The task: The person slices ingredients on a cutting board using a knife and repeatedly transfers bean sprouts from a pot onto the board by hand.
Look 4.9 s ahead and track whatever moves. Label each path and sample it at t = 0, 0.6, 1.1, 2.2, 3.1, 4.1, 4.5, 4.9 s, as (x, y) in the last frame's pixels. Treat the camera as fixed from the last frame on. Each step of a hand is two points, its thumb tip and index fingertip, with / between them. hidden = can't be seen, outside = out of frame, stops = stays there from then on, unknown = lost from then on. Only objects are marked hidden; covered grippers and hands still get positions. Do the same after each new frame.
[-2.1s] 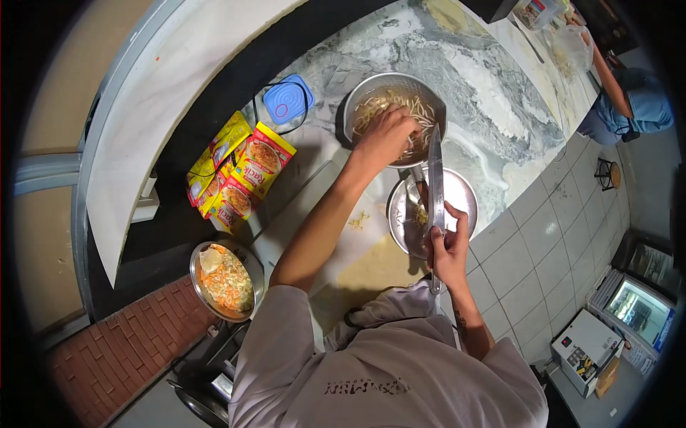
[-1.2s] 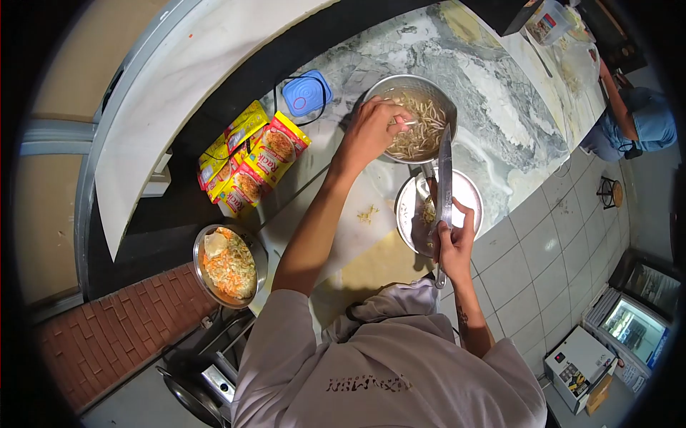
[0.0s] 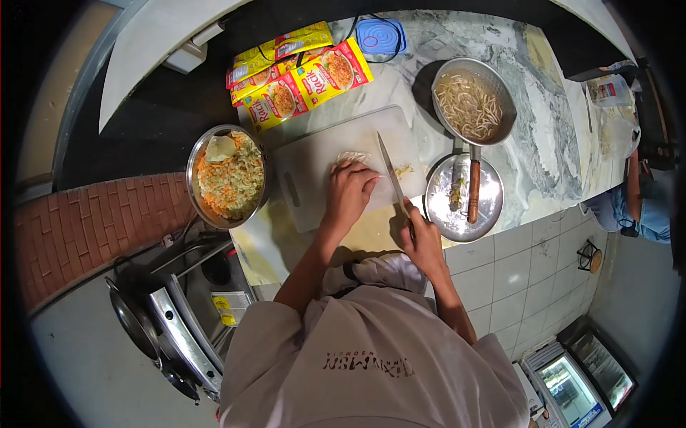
pinch of bean sprouts: (376, 177) (378, 178) (377, 176) (380, 176) (377, 176) (376, 174) (376, 175) (363, 170)
left hand: (375, 180)/(376, 175) (376, 181)/(377, 174) (376, 182)/(377, 175) (375, 180)/(375, 175) (372, 180)/(371, 179) (376, 176)/(370, 176) (375, 177)/(370, 177) (362, 173)/(358, 172)

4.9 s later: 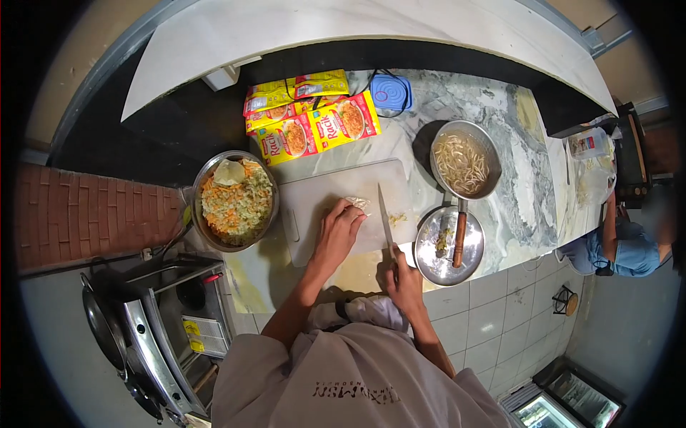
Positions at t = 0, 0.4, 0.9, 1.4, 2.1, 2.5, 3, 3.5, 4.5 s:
kitchen knife: (387, 230) (394, 222) (412, 222) (478, 235) (477, 234) (477, 235) (482, 236) (447, 228) (385, 224)
pinch of bean sprouts: (364, 214) (353, 206) hidden hidden hidden hidden hidden hidden hidden
pinch of bean sprouts: hidden hidden hidden hidden hidden hidden (486, 156) (389, 201) (378, 224)
left hand: (363, 217)/(360, 216) (347, 209)/(344, 205) (356, 194)/(355, 186) (452, 164)/(460, 154) (480, 166)/(481, 168) (479, 169)/(478, 168) (482, 163)/(481, 156) (394, 204)/(389, 200) (372, 229)/(372, 225)
right hand: (391, 270)/(394, 245) (396, 260)/(401, 235) (411, 255)/(420, 233) (469, 248)/(483, 235) (469, 248)/(477, 237) (469, 248)/(478, 237) (475, 245)/(489, 232) (444, 245)/(454, 223) (389, 263)/(391, 234)

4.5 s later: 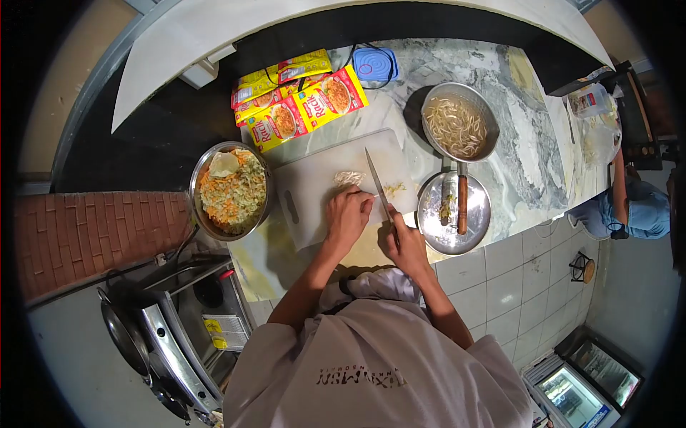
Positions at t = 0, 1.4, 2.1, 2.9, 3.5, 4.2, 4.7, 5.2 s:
kitchen knife: (383, 196) (383, 194) (380, 193) (445, 193) (479, 188) (478, 186) (477, 188) (406, 186)
pinch of bean sprouts: hidden hidden hidden hidden hidden (468, 123) (453, 122) (371, 192)
left hand: (370, 202)/(370, 198) (368, 198)/(366, 195) (359, 195)/(357, 194) (384, 129)/(384, 123) (463, 130)/(470, 132) (468, 127)/(470, 121) (463, 125)/(459, 120) (369, 195)/(370, 192)
right hand: (392, 236)/(391, 205) (392, 233)/(392, 203) (389, 233)/(389, 202) (441, 211)/(454, 188) (473, 199)/(488, 183) (473, 199)/(486, 182) (472, 199)/(486, 181) (413, 221)/(416, 195)

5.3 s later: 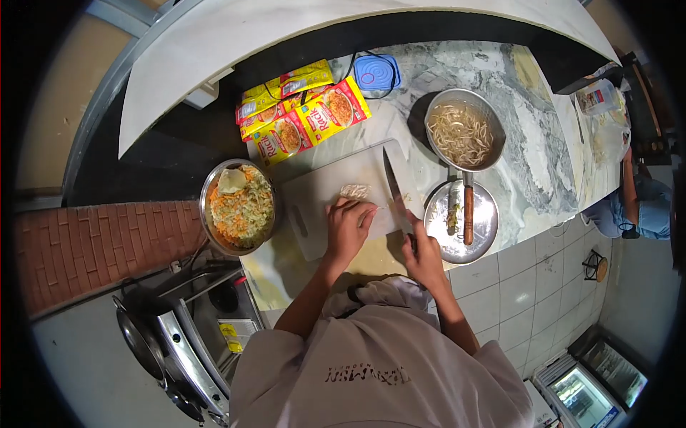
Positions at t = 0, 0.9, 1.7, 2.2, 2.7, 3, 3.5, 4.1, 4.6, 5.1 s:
kitchen knife: (398, 199) (387, 206) (395, 207) (390, 206) (387, 206) (386, 206) (394, 205) (411, 201) (424, 199) (489, 197)
pinch of bean sprouts: (375, 208) (381, 207) (379, 208) (379, 206) (380, 205) (379, 205) (354, 193) hidden hidden hidden
left hand: (372, 212)/(373, 208) (379, 212)/(378, 208) (371, 215)/(377, 208) (376, 211)/(376, 206) (375, 210)/(375, 206) (374, 209)/(375, 206) (350, 197)/(349, 193) (350, 202)/(346, 188) (362, 191)/(358, 177) (446, 132)/(452, 122)
right hand: (409, 239)/(410, 211) (397, 246)/(397, 216) (403, 243)/(403, 214) (400, 242)/(400, 214) (396, 243)/(396, 216) (394, 244)/(394, 214) (401, 241)/(402, 213) (414, 234)/(420, 206) (424, 230)/(431, 203) (479, 215)/(495, 196)

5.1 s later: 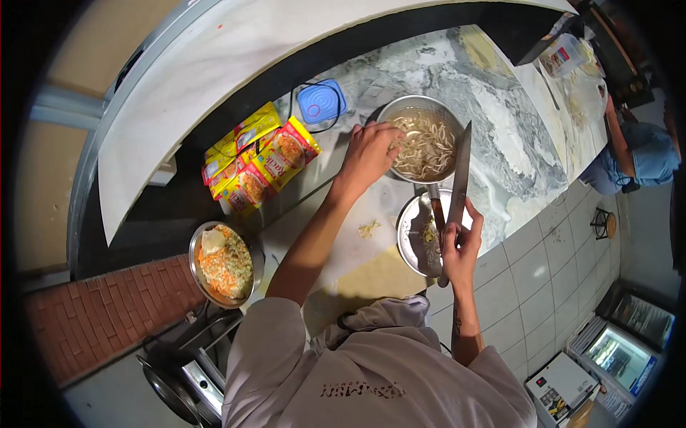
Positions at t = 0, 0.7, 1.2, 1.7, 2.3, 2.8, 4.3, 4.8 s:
kitchen knife: (458, 205) (455, 202) (455, 203) (455, 205) (427, 217) (359, 236) stops
pinch of bean sprouts: hidden hidden (426, 124) (416, 126) (369, 182) (347, 241) stops
left hand: (397, 149)/(401, 137) (422, 145)/(423, 139) (433, 128)/(432, 123) (420, 132)/(419, 125) (375, 186)/(371, 180) (347, 245)/(345, 242) stops
right hand: (451, 227)/(464, 202) (452, 224)/(466, 197) (451, 223)/(465, 197) (451, 221)/(464, 198) (427, 239)/(436, 212) (379, 269)/(372, 243) stops

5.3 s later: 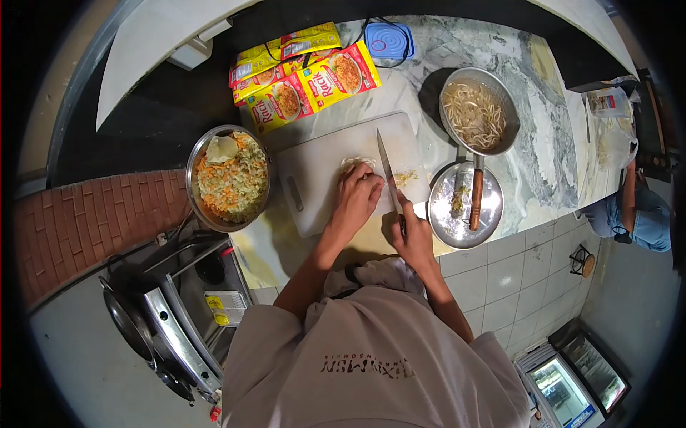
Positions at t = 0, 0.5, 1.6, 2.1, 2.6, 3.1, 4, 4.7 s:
kitchen knife: (390, 181) (389, 181) (409, 172) (485, 182) (498, 179) (505, 178) (409, 180) (391, 180)
pinch of bean sprouts: (383, 182) (379, 181) (361, 167) hidden hidden hidden hidden hidden
pinch of bean sprouts: hidden hidden hidden hidden hidden (494, 106) (380, 176) (382, 182)
left hand: (380, 188)/(380, 182) (377, 186)/(377, 182) (361, 175)/(361, 166) (445, 126)/(451, 113) (472, 126)/(471, 123) (497, 114)/(497, 109) (383, 179)/(380, 173) (381, 185)/(379, 181)
right hand: (398, 221)/(400, 191) (398, 225)/(399, 194) (414, 213)/(420, 184) (475, 202)/(488, 183) (492, 192)/(506, 175) (495, 194)/(508, 176) (417, 217)/(420, 188) (398, 223)/(401, 192)

